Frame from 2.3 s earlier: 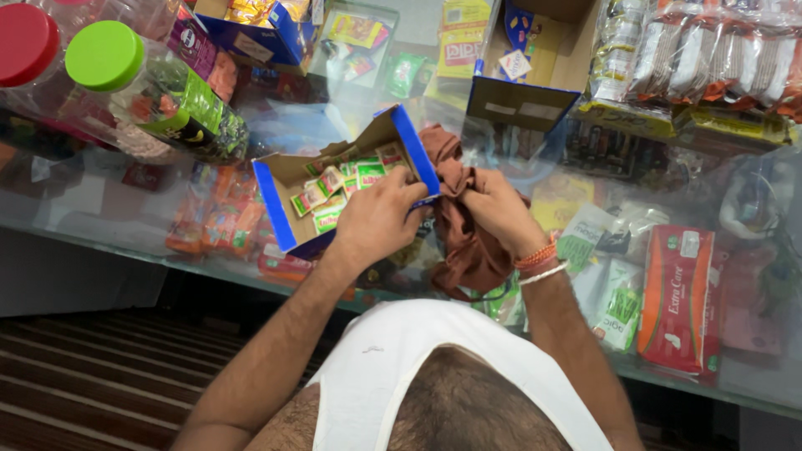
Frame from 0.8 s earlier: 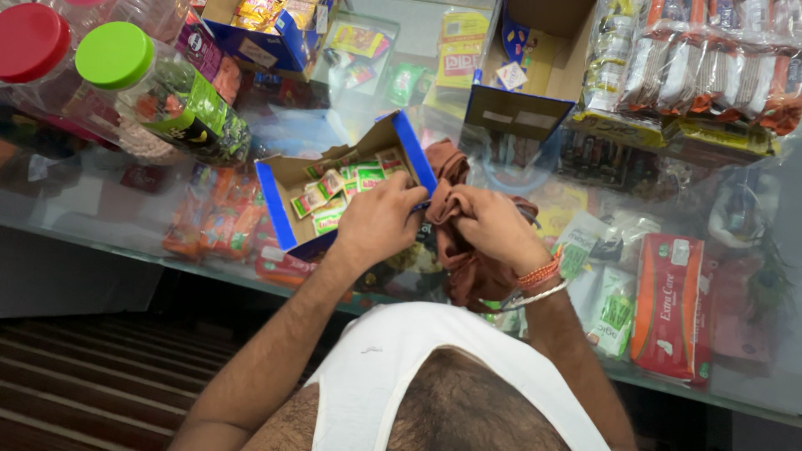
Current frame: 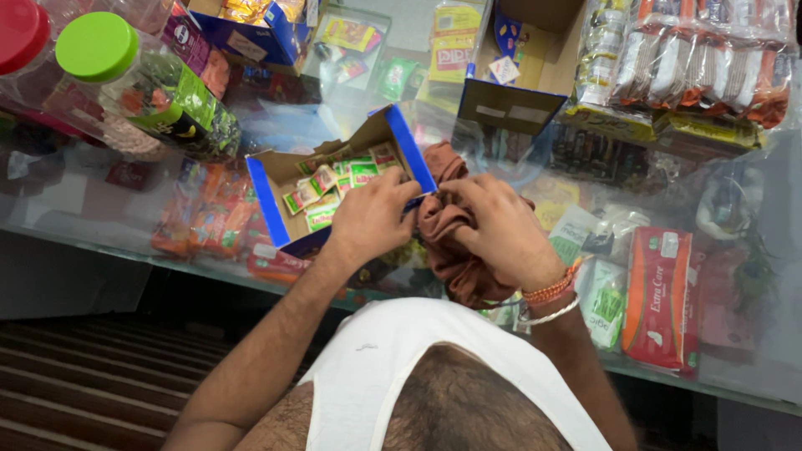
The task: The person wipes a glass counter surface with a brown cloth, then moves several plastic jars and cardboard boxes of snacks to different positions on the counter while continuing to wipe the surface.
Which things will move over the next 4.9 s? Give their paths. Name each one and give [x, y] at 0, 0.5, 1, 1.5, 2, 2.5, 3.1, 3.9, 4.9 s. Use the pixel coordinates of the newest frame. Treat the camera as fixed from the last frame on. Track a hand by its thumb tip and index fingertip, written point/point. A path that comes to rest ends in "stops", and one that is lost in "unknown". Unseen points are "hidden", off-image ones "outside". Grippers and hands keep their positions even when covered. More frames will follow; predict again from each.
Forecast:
blue cardboard box of green sachets: [338, 180] [339, 181] [338, 182] [335, 182] [334, 182] [336, 174] [338, 86] [347, 19] [343, 27]
left hand: [416, 210]/[420, 192] [422, 210]/[417, 195] [416, 212]/[412, 195] [418, 216]/[415, 194] [355, 236]/[348, 208] [365, 220]/[366, 210] [378, 138]/[378, 135] [407, 12]/[403, 4] [400, 26]/[386, 11]
right hand: [458, 232]/[447, 191] [455, 236]/[443, 213] [435, 273]/[427, 194] [425, 214]/[434, 197] [433, 207]/[436, 204] [434, 207]/[437, 205] [434, 207]/[436, 206] [441, 204]/[442, 204] [447, 203]/[447, 204]

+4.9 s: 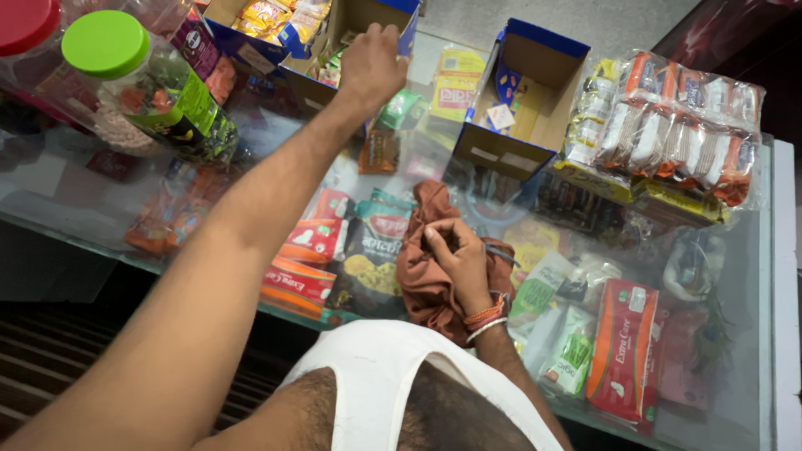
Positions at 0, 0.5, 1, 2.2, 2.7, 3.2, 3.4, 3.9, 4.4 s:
empty blue cardboard box: [521, 101] [521, 101] [521, 101] [521, 101] [521, 101] [523, 98] [521, 99] [504, 110] [510, 113]
left hand: [403, 59]/[391, 43] [374, 99]/[372, 79] [378, 100]/[366, 64] [377, 167]/[376, 141] [454, 101]/[458, 77] [518, 133]/[519, 95] [508, 131]/[508, 109] [498, 152]/[493, 132] [484, 153]/[473, 117]

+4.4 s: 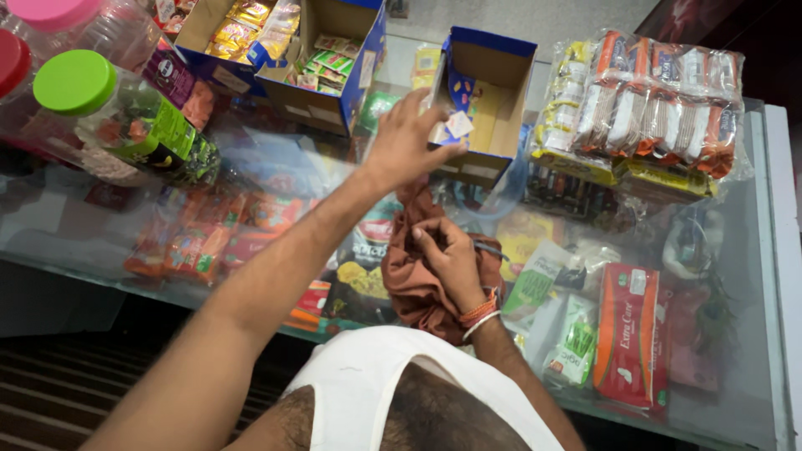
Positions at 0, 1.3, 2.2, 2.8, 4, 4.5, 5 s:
brown cloth: [429, 268] [432, 198] [457, 246] [453, 226] [504, 184] [465, 206] [492, 225]
empty blue cardboard box: [480, 109] [437, 175] [455, 171] [449, 175] [442, 173] [434, 156] [428, 134]
left hand: [459, 151]/[444, 117] [359, 213]/[368, 196] [419, 239]/[362, 165] [413, 234]/[360, 164] [415, 226]/[361, 155] [413, 230]/[348, 147] [397, 221]/[355, 153]
right hand: [416, 233]/[416, 233] [424, 215]/[429, 198] [415, 218]/[419, 191] [428, 182]/[437, 150] [523, 158]/[533, 150] [472, 186]/[471, 173] [517, 188]/[523, 173]

